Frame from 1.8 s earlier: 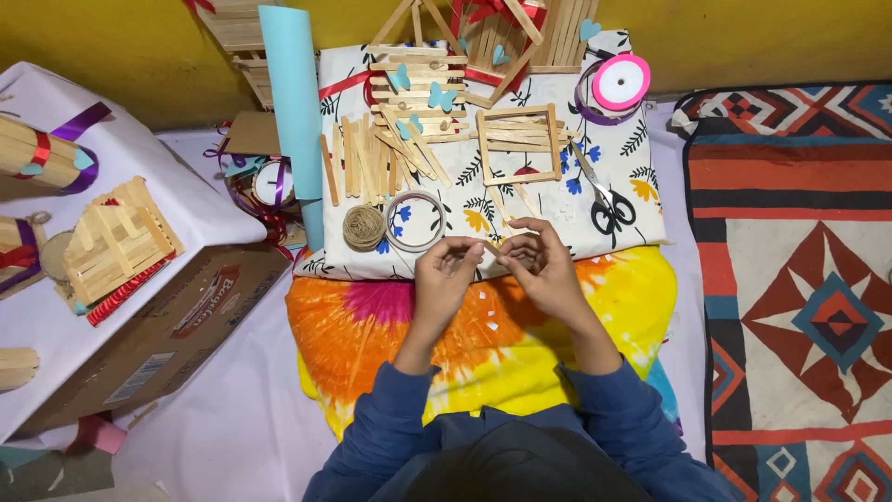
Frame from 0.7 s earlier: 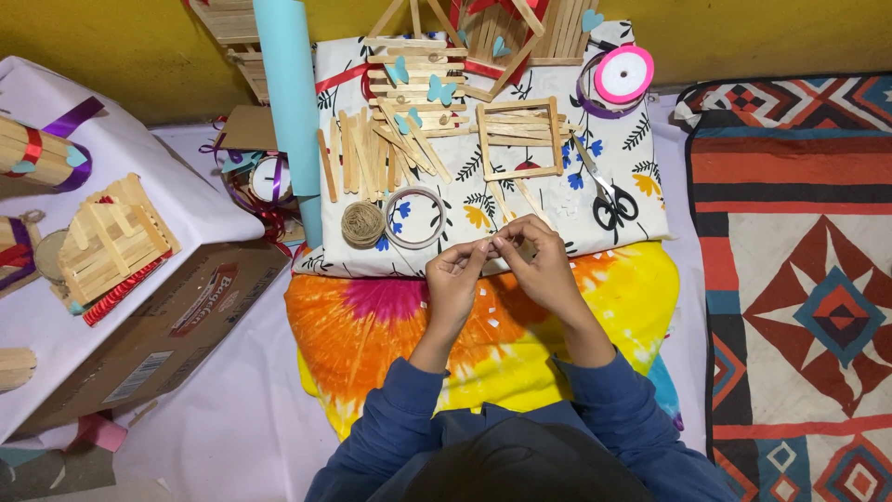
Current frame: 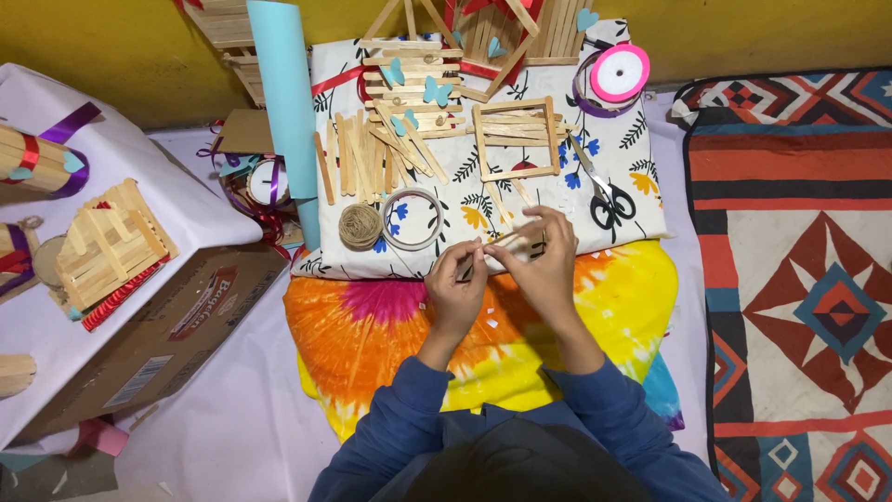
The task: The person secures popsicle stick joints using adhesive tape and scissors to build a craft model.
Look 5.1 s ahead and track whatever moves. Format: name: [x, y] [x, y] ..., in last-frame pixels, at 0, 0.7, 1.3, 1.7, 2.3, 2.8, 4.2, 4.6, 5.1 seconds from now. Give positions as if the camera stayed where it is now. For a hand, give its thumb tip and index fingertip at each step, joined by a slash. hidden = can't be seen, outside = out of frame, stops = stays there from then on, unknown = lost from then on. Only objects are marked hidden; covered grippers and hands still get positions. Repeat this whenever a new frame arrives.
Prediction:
white adhesive tape roll: [411, 219] [411, 219] [437, 218] [465, 219] [493, 225] [510, 228] [487, 254] [492, 256] [517, 259]
black-handled scissors: [602, 190] [602, 190] [602, 190] [602, 190] [602, 190] [607, 187] [559, 240] [593, 206] [605, 186]
wooden popsicle stick: [507, 240] [476, 231] [475, 211] hidden hidden hidden hidden hidden [478, 213]
left hand: [480, 250]/[478, 249] [459, 230]/[451, 215] [456, 241]/[450, 224] [481, 261]/[476, 223] [510, 254]/[505, 236] [516, 249]/[513, 234] [492, 263]/[489, 243] [497, 262]/[486, 231] [524, 265]/[513, 227]
right hand: [488, 248]/[515, 235] [493, 242]/[489, 231] [467, 239]/[464, 218] [488, 240]/[487, 233] [522, 234]/[542, 214] [617, 211]/[631, 205] [590, 253]/[583, 224] [611, 228]/[618, 205] [597, 211]/[600, 202]

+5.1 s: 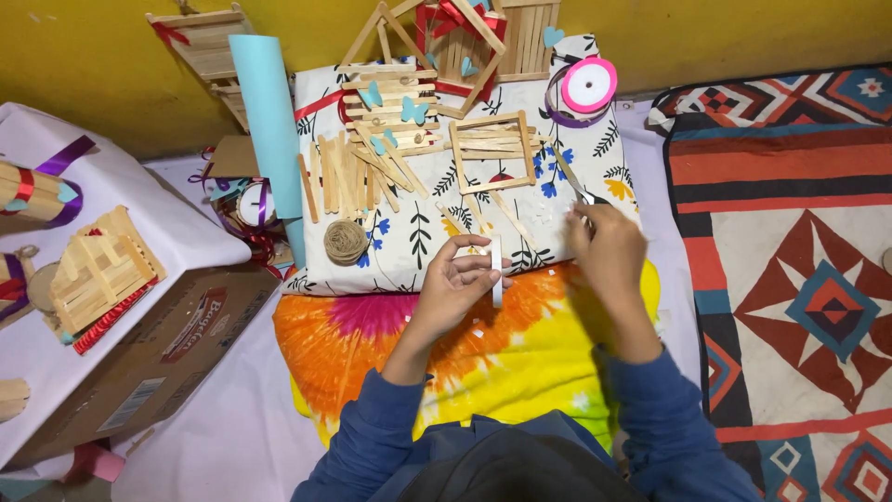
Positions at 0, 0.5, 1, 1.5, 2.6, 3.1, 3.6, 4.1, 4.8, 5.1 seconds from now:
white adhesive tape roll: [495, 271] [494, 270] [401, 233] [402, 232] [402, 232] [402, 232] [402, 232] [402, 232] [431, 237] [450, 237]
wooden popsicle stick: [477, 215] [477, 215] [485, 232] [473, 248] [485, 240] [484, 241] [482, 242] [469, 255] [494, 227] [494, 227]
left hand: [501, 276]/[489, 241] [495, 278]/[484, 237] [420, 256]/[429, 227] [451, 251]/[456, 251] [450, 261]/[455, 252] [450, 262]/[455, 253] [451, 261]/[457, 257] [453, 259]/[453, 259] [446, 260]/[445, 243] [464, 274]/[457, 238]
right hand: [572, 221]/[574, 212] [496, 248]/[497, 244] [509, 257]/[510, 227] [505, 247]/[491, 245] [457, 257]/[459, 258] [456, 260]/[459, 260] [456, 261]/[457, 260] [469, 262]/[461, 252] [459, 262]/[455, 249] [466, 258]/[465, 255]

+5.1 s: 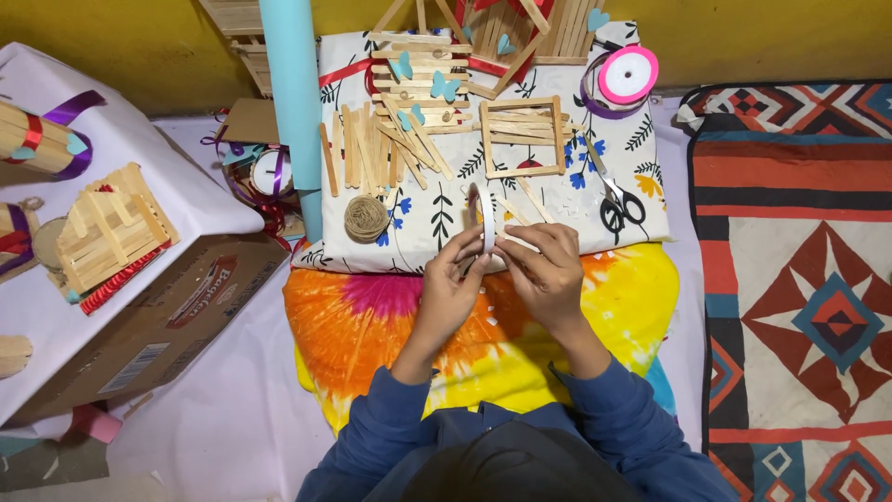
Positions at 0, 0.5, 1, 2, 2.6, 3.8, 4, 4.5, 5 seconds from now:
white adhesive tape roll: [479, 220] [503, 217] [523, 228] [536, 256] [543, 270] [537, 266] [539, 269] [526, 272] [439, 212]
black-handled scissors: [612, 191] [612, 191] [612, 191] [609, 250] [603, 257] [620, 202] stops
wooden popsicle stick: [514, 213] [514, 213] [514, 213] [514, 213] [514, 213] [514, 213] [514, 213] [514, 213] [530, 223]
left hand: [489, 260]/[485, 223] [510, 260]/[515, 225] [531, 264]/[527, 221] [542, 253]/[542, 228] [545, 271]/[547, 242] [542, 268]/[533, 231] [542, 271]/[535, 235] [526, 296]/[524, 247] [455, 240]/[464, 206]
right hand: [495, 244]/[496, 241] [520, 243]/[527, 250] [540, 240]/[546, 247] [641, 287]/[633, 247] [644, 283]/[637, 247] [625, 228]/[634, 223] [582, 242]/[583, 229] [537, 252]/[539, 253] [557, 244]/[557, 224]

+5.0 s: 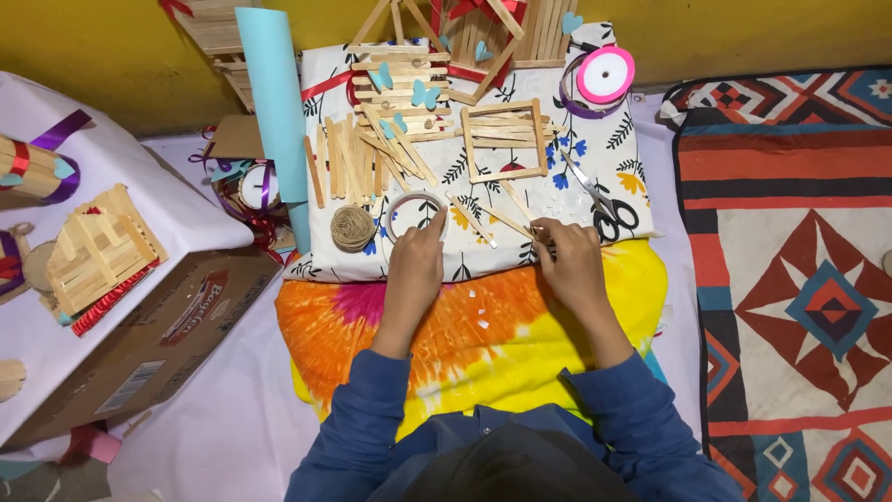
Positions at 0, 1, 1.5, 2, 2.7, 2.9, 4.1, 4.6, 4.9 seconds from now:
wooden popsicle stick: [510, 224] [505, 232] [506, 225] [499, 221] [518, 223] [517, 222] [494, 227] [490, 223] hidden
left hand: [435, 245]/[443, 211] [510, 258]/[505, 225] [468, 230]/[466, 225] [471, 243]/[452, 218] [478, 244]/[462, 215] [480, 243]/[463, 214] [477, 226]/[457, 201] [453, 241]/[438, 228] [440, 240]/[438, 228]
right hand: [539, 244]/[537, 224] [511, 234]/[547, 207] [518, 229]/[525, 229] [491, 248]/[493, 246] [496, 245]/[496, 243] [497, 242]/[498, 242] [495, 228]/[498, 221] [487, 223]/[496, 218] [470, 239]/[471, 227]

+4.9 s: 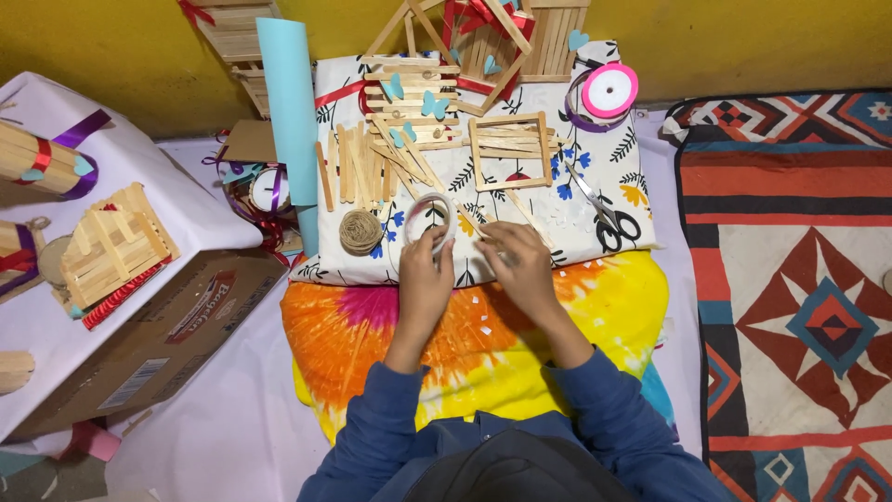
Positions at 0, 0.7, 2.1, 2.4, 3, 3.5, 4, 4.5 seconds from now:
white adhesive tape roll: [429, 224] [492, 221] [496, 279] [493, 280] [489, 281] [485, 268] [515, 275] [505, 277]
black-handled scissors: [604, 213] [604, 213] [560, 261] [555, 259] [558, 259] [606, 192] [603, 208] [601, 212]
left hand: [449, 244]/[447, 232] [498, 249]/[484, 212] [501, 273]/[497, 249] [499, 275]/[496, 252] [493, 275]/[490, 248] [487, 276]/[473, 233] [517, 281]/[508, 238] [507, 283]/[501, 242]
right hand: [479, 244]/[480, 232] [502, 233]/[505, 224] [602, 282]/[597, 258] [588, 284]/[591, 256] [583, 273]/[588, 254] [608, 223]/[628, 221] [604, 228]/[619, 224] [509, 246]/[511, 244]

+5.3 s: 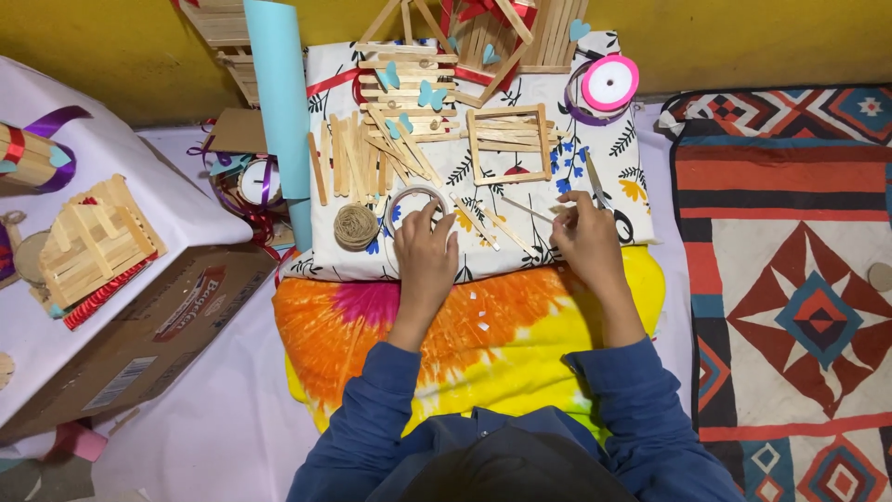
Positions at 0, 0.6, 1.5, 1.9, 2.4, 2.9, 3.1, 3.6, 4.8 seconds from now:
white adhesive tape roll: [418, 213] [419, 216] [419, 216] [419, 216] [419, 216] [419, 216] [419, 216] [419, 214] [497, 257]
wooden popsicle stick: [527, 209] [516, 232] [519, 229] [517, 228] [517, 226] [517, 225] [497, 231] [527, 213] [547, 219]
left hand: [451, 232]/[455, 217] [485, 235]/[490, 245] [477, 236]/[479, 230] [479, 236]/[480, 230] [476, 236]/[476, 232] [475, 234]/[476, 230] [475, 233]/[475, 229] [452, 233]/[444, 217] [498, 259]/[496, 231]
right hand: [561, 228]/[562, 203] [554, 221]/[562, 213] [489, 238]/[491, 238] [488, 239]/[491, 240] [497, 241]/[502, 233] [497, 250]/[483, 232] [505, 237]/[496, 221] [529, 220]/[528, 216] [612, 237]/[626, 235]

